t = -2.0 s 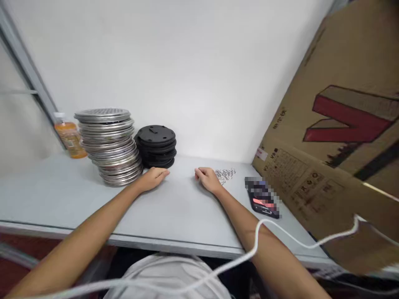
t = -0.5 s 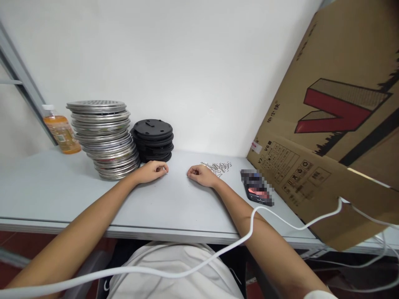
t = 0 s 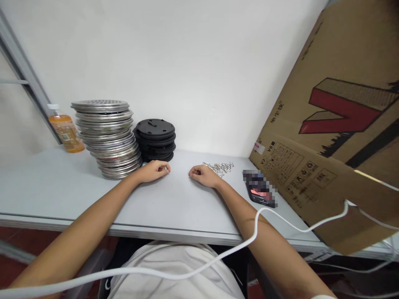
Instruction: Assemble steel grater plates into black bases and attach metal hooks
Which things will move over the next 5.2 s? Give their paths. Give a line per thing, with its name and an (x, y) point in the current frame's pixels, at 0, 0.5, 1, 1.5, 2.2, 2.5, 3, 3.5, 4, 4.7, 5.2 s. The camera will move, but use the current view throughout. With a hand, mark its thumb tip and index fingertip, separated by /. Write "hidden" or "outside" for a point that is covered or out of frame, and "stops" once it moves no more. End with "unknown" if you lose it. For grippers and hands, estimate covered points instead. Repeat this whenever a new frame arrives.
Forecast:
perforated steel grater plate: (100, 104) (100, 104) (100, 104) (124, 108) (179, 118) (192, 173) (190, 174) (156, 182) (156, 183) (152, 188) (152, 188)
shallow round steel tray: hidden hidden hidden hidden (179, 125) (192, 178) (190, 179) (187, 177) (191, 176) (191, 179) (191, 182)
left hand: (170, 172)/(169, 174) (167, 173)/(170, 172) (111, 104)/(108, 85) unknown
right hand: (192, 177)/(190, 178) (193, 177)/(191, 179) (192, 177)/(191, 179) (192, 177)/(190, 179) (199, 168)/(198, 169) (209, 167)/(209, 169) (204, 165)/(203, 167) (193, 179)/(194, 174) (198, 178)/(198, 177) (201, 179)/(200, 181) (198, 180)/(197, 180)

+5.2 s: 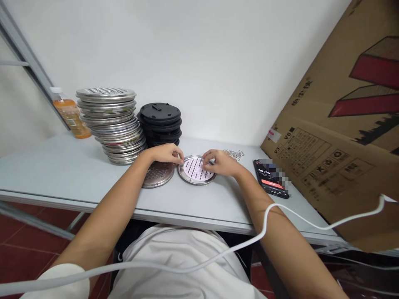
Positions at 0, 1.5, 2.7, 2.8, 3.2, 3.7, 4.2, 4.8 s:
shallow round steel tray: (197, 169) (191, 170) (190, 170) (190, 170) (196, 172) (204, 176) stops
white perforated disc insert: (198, 169) (226, 170) (226, 179) (225, 179) (233, 172) (208, 174) (205, 175) (205, 175)
left hand: (183, 164)/(183, 164) (178, 167)/(177, 164) (172, 172)/(176, 163) (176, 180)/(180, 172) (191, 196)/(194, 185) (194, 186)/(194, 175) (195, 192)/(196, 172) (194, 191)/(195, 171)
right hand: (204, 167)/(203, 168) (232, 168)/(233, 170) (222, 191)/(221, 170) (222, 191)/(222, 170) (226, 181)/(230, 163) (205, 182)/(203, 171) (203, 186)/(201, 170) (201, 185)/(199, 165)

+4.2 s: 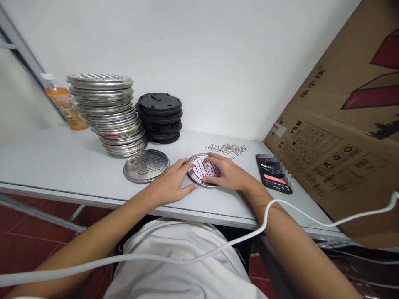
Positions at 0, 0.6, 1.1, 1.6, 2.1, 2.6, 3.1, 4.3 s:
right hand: (204, 180)/(202, 163) (202, 179)/(199, 159) (210, 178)/(206, 159) (220, 173)/(213, 158) (219, 177)/(212, 163) (217, 177)/(210, 164) (218, 175)/(213, 161) (225, 161)/(221, 158)

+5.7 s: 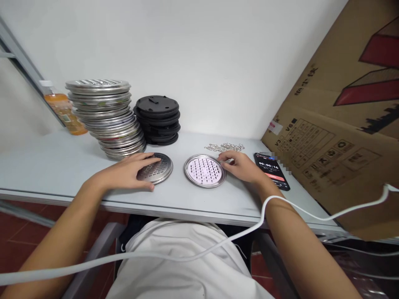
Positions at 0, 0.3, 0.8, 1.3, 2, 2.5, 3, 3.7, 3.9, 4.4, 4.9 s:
perforated steel grater plate: (152, 168) (155, 165) (160, 156) (181, 146) (212, 155) (210, 157) (210, 155) (207, 165) (206, 167) stops
left hand: (154, 186)/(159, 157) (164, 186)/(168, 154) (167, 169)/(171, 149) (188, 160)/(189, 139) (201, 178)/(208, 135) (195, 176)/(201, 134) (191, 172)/(199, 133) (189, 182)/(201, 145) (189, 183)/(200, 147) stops
right hand: (224, 164)/(218, 164) (225, 162)/(219, 159) (222, 161)/(219, 158) (221, 158)/(218, 154) (226, 151)/(226, 151) (226, 153)/(222, 145) (231, 173)/(218, 145) (225, 183)/(214, 155) (224, 185)/(214, 159) (223, 186)/(216, 165) (223, 186)/(214, 157)

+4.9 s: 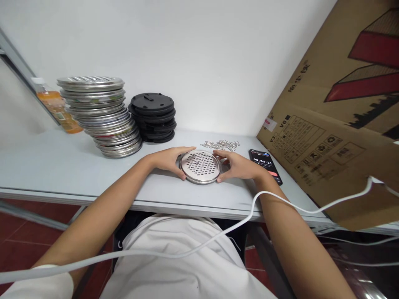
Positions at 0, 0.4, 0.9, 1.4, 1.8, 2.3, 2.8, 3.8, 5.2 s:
perforated steel grater plate: (201, 165) (201, 165) (201, 166) (200, 165) (198, 165) (197, 165) (196, 162) (195, 161) (189, 158)
left hand: (185, 180)/(196, 147) (185, 180)/(197, 152) (185, 180)/(197, 154) (185, 181)/(198, 157) (188, 178)/(197, 156) (191, 174)/(196, 154) (188, 161)/(191, 151) (168, 115)/(162, 100) (158, 115)/(166, 109)
right hand: (217, 182)/(210, 154) (217, 183)/(209, 162) (216, 183)/(209, 164) (216, 182)/(209, 162) (214, 181)/(208, 163) (210, 179)/(207, 160) (210, 177)/(210, 145) (202, 181)/(200, 155) (195, 166)/(195, 148)

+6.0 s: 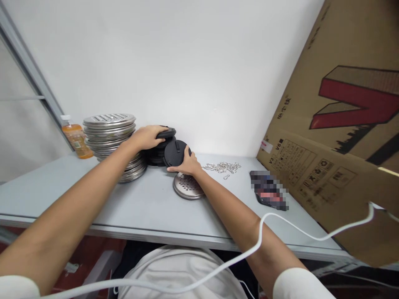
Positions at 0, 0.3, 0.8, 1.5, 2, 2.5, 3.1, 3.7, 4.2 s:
black round plastic base: (158, 132) (157, 127) (158, 129) (156, 118) (161, 104) (162, 112) (163, 112) (164, 110) (170, 124)
black plastic disc: (177, 154) (177, 154) (175, 152) (175, 151) (162, 133) (159, 136) (158, 136) (159, 136) (158, 143)
left hand: (163, 139)/(170, 129) (161, 133)/(168, 124) (157, 130)/(168, 126) (154, 121)/(162, 117) (156, 108)/(164, 102) (155, 117)/(165, 109) (156, 118)/(165, 110) (156, 116)/(164, 107) (162, 128)/(174, 121)
right hand: (167, 170)/(188, 145) (169, 170)/(187, 145) (168, 169)/(185, 144) (171, 168)/(184, 142) (154, 142)/(170, 130) (147, 143)/(167, 130) (148, 152)/(169, 128) (152, 148)/(166, 130) (150, 153)/(164, 124)

